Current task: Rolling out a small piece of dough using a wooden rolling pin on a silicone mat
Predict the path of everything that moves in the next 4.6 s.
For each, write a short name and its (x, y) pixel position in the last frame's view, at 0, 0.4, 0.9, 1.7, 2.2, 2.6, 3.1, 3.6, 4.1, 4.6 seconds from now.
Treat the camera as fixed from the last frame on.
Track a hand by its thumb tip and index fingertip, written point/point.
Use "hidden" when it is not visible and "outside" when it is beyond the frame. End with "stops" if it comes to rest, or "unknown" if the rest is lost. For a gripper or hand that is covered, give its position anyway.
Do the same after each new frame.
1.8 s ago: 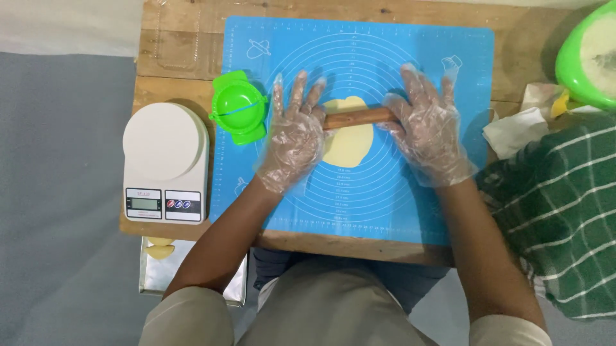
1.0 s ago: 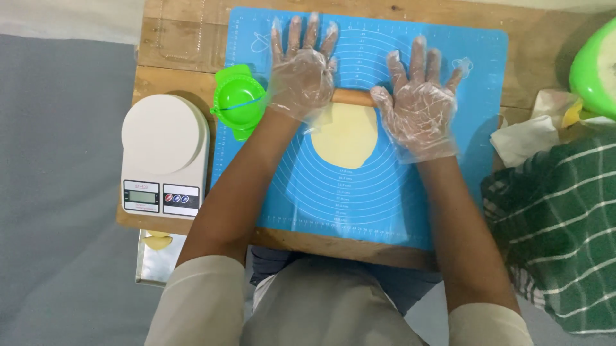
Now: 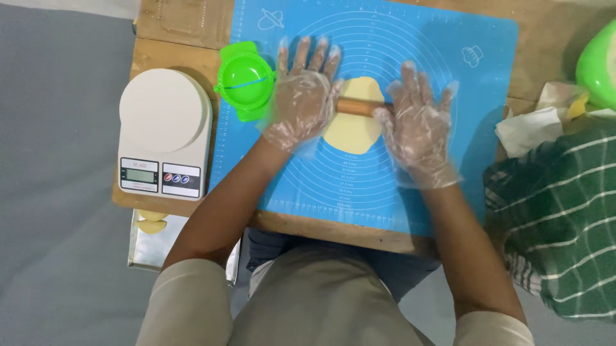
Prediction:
wooden rolling pin: (362, 108) (367, 115) (368, 140) (354, 147) (345, 125) (349, 133) (372, 135) (351, 144) (358, 160) (376, 138)
left hand: (347, 83)/(340, 45) (350, 102)/(356, 72) (347, 135)/(364, 111) (322, 142)/(323, 113) (316, 134)/(302, 107) (310, 156)/(315, 127) (331, 184)/(345, 157) (319, 152)/(319, 125) (345, 131)/(354, 96) (375, 89)/(381, 48)
right hand: (378, 111)/(393, 76) (382, 123)/(400, 80) (372, 179)/(401, 139) (375, 182)/(387, 147) (376, 139)/(385, 111) (373, 130)/(378, 93) (387, 144)/(390, 105) (377, 142)/(384, 115) (370, 176)/(397, 146) (403, 129)/(435, 95)

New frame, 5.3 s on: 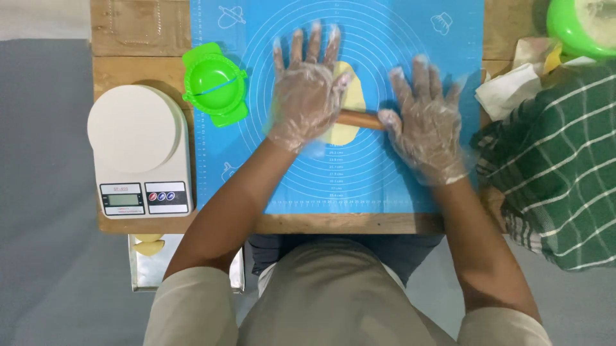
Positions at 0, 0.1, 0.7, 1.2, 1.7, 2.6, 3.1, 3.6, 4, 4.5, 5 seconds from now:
wooden rolling pin: (361, 119) (362, 128) (363, 85) (359, 114) (356, 73) (341, 114) (345, 89) (345, 83) (365, 79) (358, 96) (339, 89)
left hand: (353, 73)/(337, 26) (348, 96)/(339, 49) (336, 43)/outside (334, 105)/(324, 58) (319, 30)/outside (311, 129)/(297, 101) (315, 52)/(309, 11) (331, 21)/outside (362, 25)/outside (365, 38)/(383, 4) (338, 39)/(356, 6)
right hand: (382, 114)/(397, 67) (377, 137)/(387, 89) (388, 37)/outside (383, 103)/(397, 58) (382, 13)/outside (370, 121)/(378, 91) (363, 103)/(377, 55) (366, 101)/(373, 72) (378, 114)/(399, 105) (353, 136)/(384, 102) (332, 146)/(361, 104)

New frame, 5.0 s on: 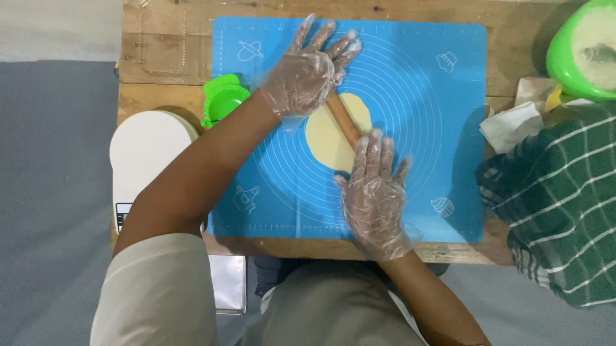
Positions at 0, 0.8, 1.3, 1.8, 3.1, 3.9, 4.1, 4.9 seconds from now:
wooden rolling pin: (344, 120) (362, 120) (348, 126) (342, 135) (318, 149) (325, 168) (336, 171) (345, 155)
left hand: (344, 75)/(361, 45) (350, 52)/(373, 28) (336, 88)/(352, 61) (328, 96)/(340, 69) (276, 134)/(279, 112) (278, 151)/(295, 130) (287, 154)/(303, 138) (307, 155)/(312, 134)
right hand: (335, 173)/(364, 136) (384, 166)/(380, 147) (349, 174)/(375, 144) (366, 175)/(374, 148) (361, 191)/(361, 168) (368, 195)/(360, 179) (381, 196)/(372, 178) (370, 181)/(388, 146)

